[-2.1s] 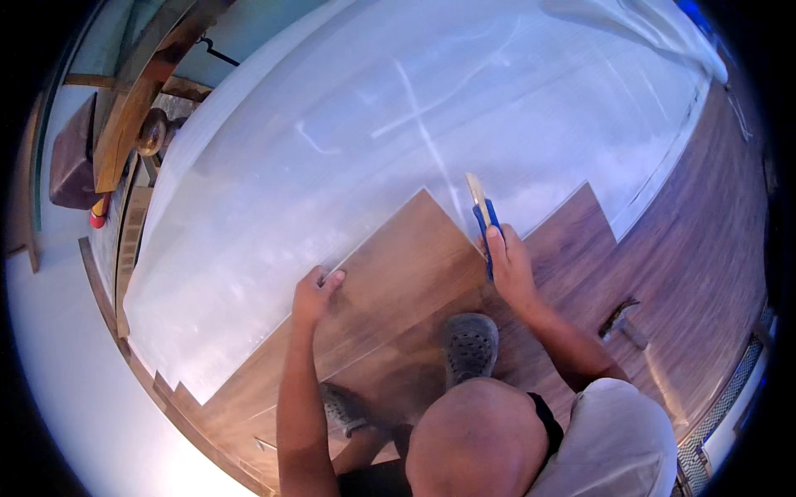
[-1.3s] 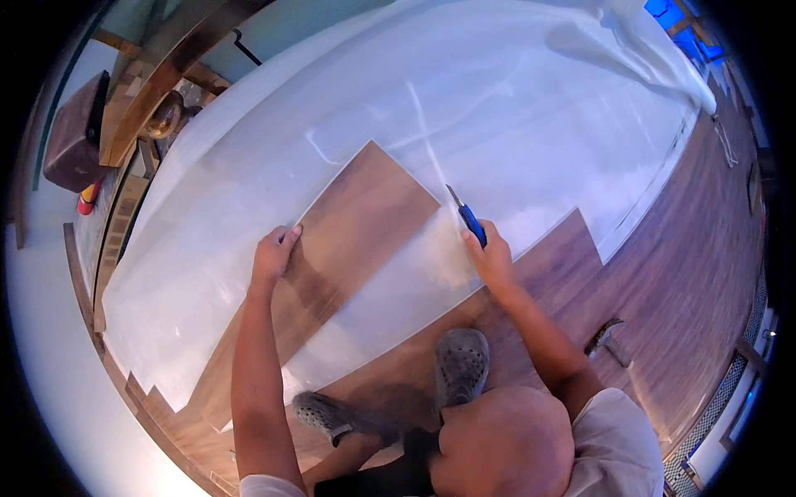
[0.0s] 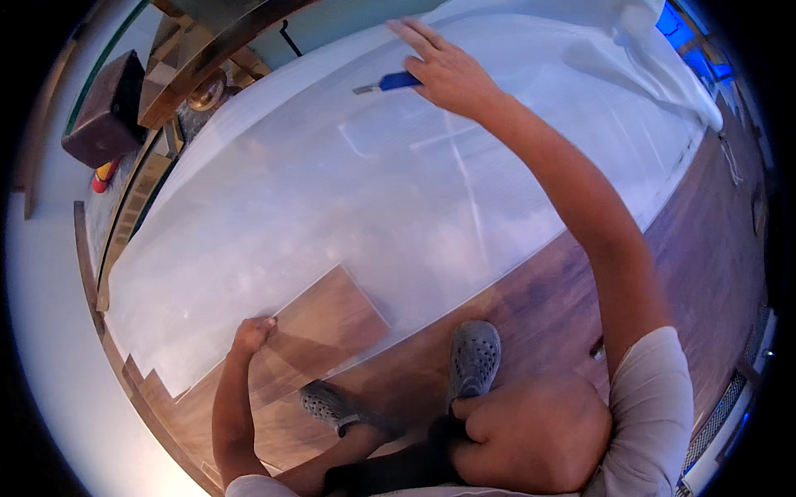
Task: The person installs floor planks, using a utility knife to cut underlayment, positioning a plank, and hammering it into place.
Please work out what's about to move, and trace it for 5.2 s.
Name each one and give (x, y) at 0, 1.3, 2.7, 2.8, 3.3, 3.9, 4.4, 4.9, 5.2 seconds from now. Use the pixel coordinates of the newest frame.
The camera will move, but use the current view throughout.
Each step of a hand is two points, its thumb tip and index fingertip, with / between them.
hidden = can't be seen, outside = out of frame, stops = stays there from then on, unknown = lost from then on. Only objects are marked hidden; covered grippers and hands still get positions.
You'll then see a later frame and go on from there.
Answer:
wood-look floor plank: (271, 358) (286, 336) stops
blue utility knife: (396, 82) (473, 270) (445, 81) (438, 94) (436, 118) (459, 192) (449, 178) (471, 236) (480, 255)
white foam underlayment sheet: (398, 168) (422, 198) (446, 208) (442, 205) (442, 217) (436, 215) (432, 219) (443, 214) (445, 217)
left hand: (276, 317)/(273, 326) (404, 215)/(402, 168) (428, 210)/(446, 193) (426, 208)/(443, 191) (420, 214)/(443, 190) (426, 220)/(430, 176) (432, 200)/(432, 181) stops
right hand: (416, 75)/(415, 63) (471, 278)/(477, 264) (449, 96)/(455, 82) (443, 104)/(452, 88) (447, 132)/(454, 124) (458, 209)/(469, 205) (447, 191)/(460, 195) (470, 252)/(482, 255) (475, 270)/(489, 273)

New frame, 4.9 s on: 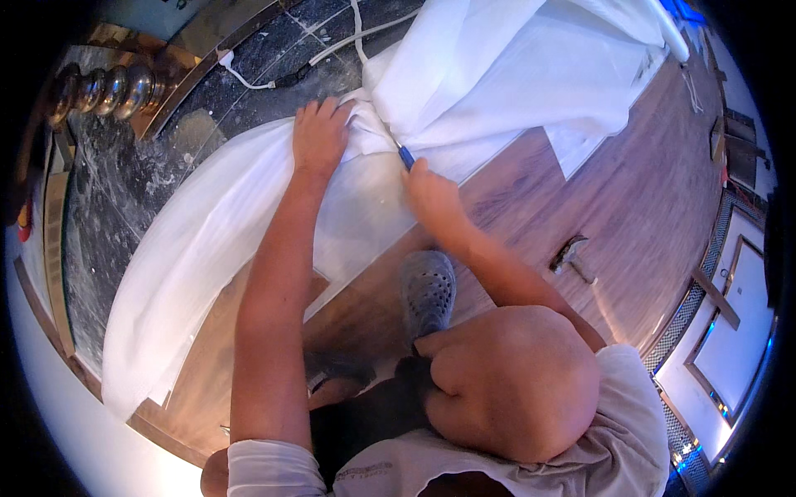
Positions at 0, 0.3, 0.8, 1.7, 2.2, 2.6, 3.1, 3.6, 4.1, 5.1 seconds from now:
blue utility knife: (405, 157) (418, 176) (436, 214) (451, 247) stops
white foam underlayment sheet: (367, 143) (370, 144) (360, 145) (351, 123) (329, 120) (319, 128) (297, 136) (296, 129) (323, 138) (349, 199)
white electrical cable: (359, 35) (359, 35) (359, 35) (359, 35) (359, 35) (359, 35) (359, 35) (359, 35) (359, 35) (394, 112)
left hand: (348, 123)/(352, 103) (350, 116)/(350, 97) (313, 89)/(313, 73) (308, 119)/(332, 91) (296, 99)/(315, 70) (296, 149)/(309, 112) (252, 178)/(254, 146) (242, 100)/(223, 74) (379, 117)/(369, 105) (380, 127)/(384, 113)
right hand: (406, 175)/(421, 177) (415, 194)/(432, 194) (435, 229)/(450, 230) (409, 61)/(381, 40) (463, 86)/(477, 65) (359, 47)/(380, 35) outside (354, 106)/(338, 92) (424, 77)/(417, 64) (457, 210)/(463, 198)

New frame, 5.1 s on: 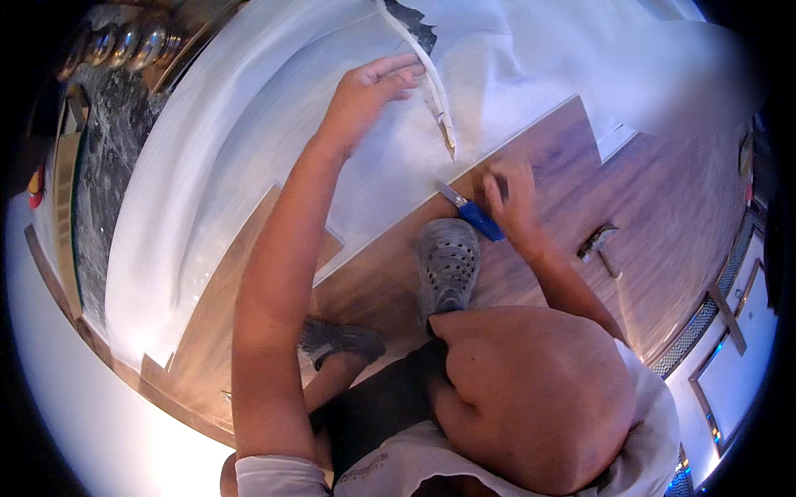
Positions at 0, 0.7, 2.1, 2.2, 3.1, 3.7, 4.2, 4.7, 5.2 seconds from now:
wood-look floor plank: (224, 304) (207, 331) (247, 289) (250, 302) (251, 291) (274, 290) (310, 242) (325, 242) (425, 247)
white foam underlayment sheet: (373, 143) (329, 66) stops
white electrical cable: (429, 68) (417, 73) (417, 73) (417, 73) (417, 73) (417, 73) (417, 73) (417, 73) (431, 98)
left hand: (414, 73)/(419, 63) (219, 348)/(215, 339) (247, 308)/(251, 307) (253, 315)/(257, 316) (250, 317)/(255, 318) (257, 333)/(263, 331) (247, 340)/(252, 347) (231, 337)/(234, 342) (410, 106)/(399, 96)
right hand: (491, 176)/(498, 164) (411, 210)/(403, 186) (486, 99)/(480, 100) (482, 102)/(479, 103) (503, 81)/(499, 85) (479, 116)/(487, 119) (443, 137)/(466, 139) (467, 166)/(466, 161) (455, 171)/(455, 164)

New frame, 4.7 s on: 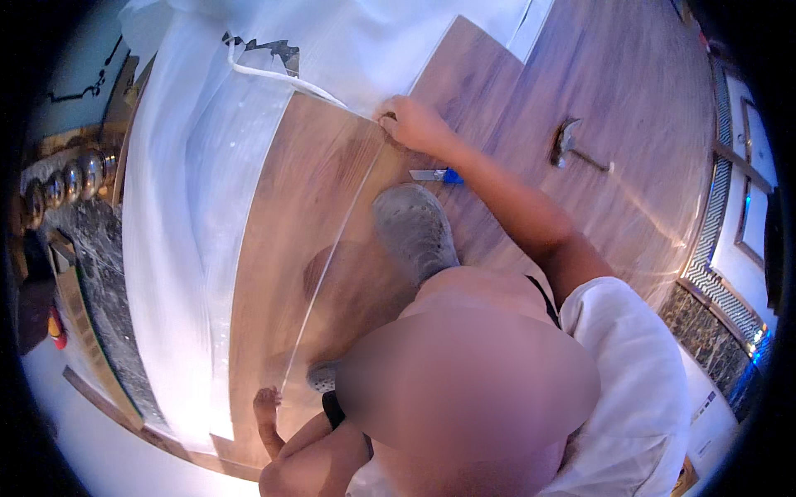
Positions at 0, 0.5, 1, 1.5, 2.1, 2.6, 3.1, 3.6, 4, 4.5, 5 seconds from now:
wood-look floor plank: (284, 255) (287, 255) (293, 255) (291, 249) (291, 243) (282, 252) (280, 251) (300, 250) (290, 258) (268, 268) (275, 267)
white foam underlayment sheet: (230, 112) (230, 112) (230, 112) (230, 112) (233, 92) (224, 86) stops
white electrical cable: (292, 81) (300, 80) (336, 46) (334, 49) (319, 73) (317, 63) (312, 60) (303, 67) stops
left hand: (268, 384)/(273, 387) (298, 99)/(290, 97) (332, 68)/(331, 77) (335, 71)/(331, 77) (321, 88)/(319, 85) (331, 77)/(322, 86) (330, 78)/(326, 91) (318, 117)/(305, 108) (297, 158)/(267, 141) (253, 147)/(252, 145) (267, 152)/(262, 150)
right hand: (386, 122)/(384, 119) (374, 132)/(373, 127) (377, 149)/(371, 129) (363, 138)/(356, 105) (350, 98)/(353, 95) (374, 152)/(376, 139) (378, 153)/(377, 136) (398, 149)/(390, 133) (460, 189)/(462, 163) (458, 196)/(464, 174) (457, 197)/(464, 175)

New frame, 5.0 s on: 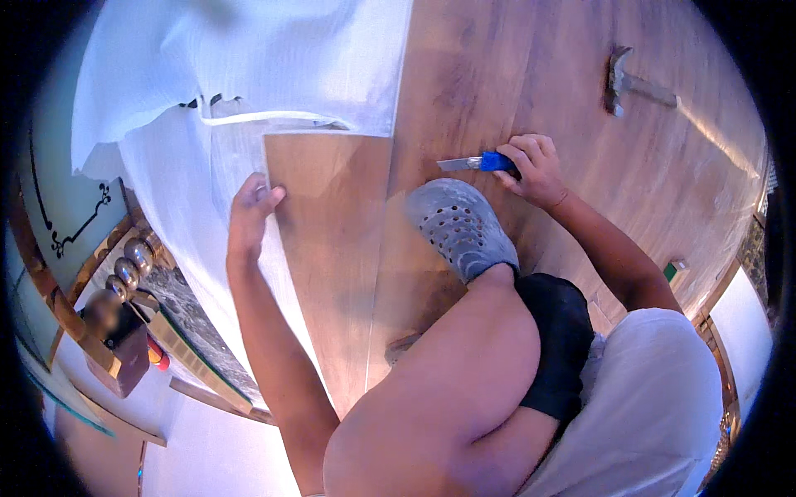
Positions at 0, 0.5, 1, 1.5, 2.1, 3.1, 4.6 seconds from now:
blue utility knife: (491, 162) (438, 152) (351, 162) (351, 160) (349, 153) (372, 161) (456, 169)
left hand: (280, 189)/(276, 186) (321, 180)/(287, 174) (321, 169)/(283, 153) (324, 171)/(285, 151) (322, 177)/(286, 158) (320, 172)/(286, 154) (330, 195)/(288, 193)
right hand: (502, 171)/(502, 147) (447, 160)/(457, 164) (373, 166)/(387, 165) (352, 158)/(367, 157) (349, 165)/(363, 157) (404, 155)/(412, 148) (488, 134)/(494, 116)

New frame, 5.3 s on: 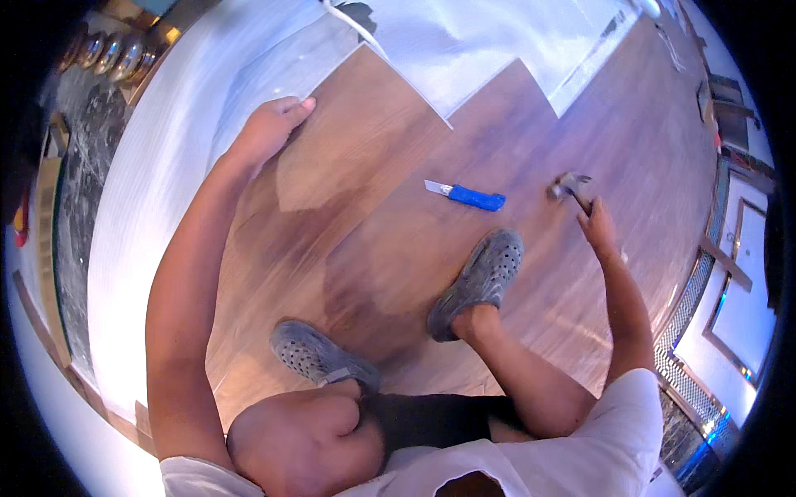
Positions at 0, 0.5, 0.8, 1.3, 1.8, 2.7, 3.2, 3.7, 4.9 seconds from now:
wood-look floor plank: (280, 224) (293, 213) (290, 215) (289, 210) (279, 221) (287, 197) (292, 201) (293, 210) (282, 198)
claw hammer: (582, 200) (548, 154) (538, 158) (533, 161) (511, 124) (518, 130) (503, 132) (496, 130) (518, 140)
left hand: (311, 101)/(305, 126) (301, 91)/(296, 121) (303, 93)/(297, 122) (294, 89)/(292, 118) (282, 86)/(289, 111) (293, 84)/(291, 115) (299, 87)/(295, 120) (292, 88)/(296, 116) (274, 60)/(281, 87)
right hand: (579, 208)/(589, 204) (537, 133)/(531, 162) (525, 136)/(527, 163) (505, 163)/(530, 175) (496, 154)/(507, 152) (492, 128)/(507, 144) (474, 142)/(495, 150) (472, 151)/(488, 151) (487, 137)/(500, 145)

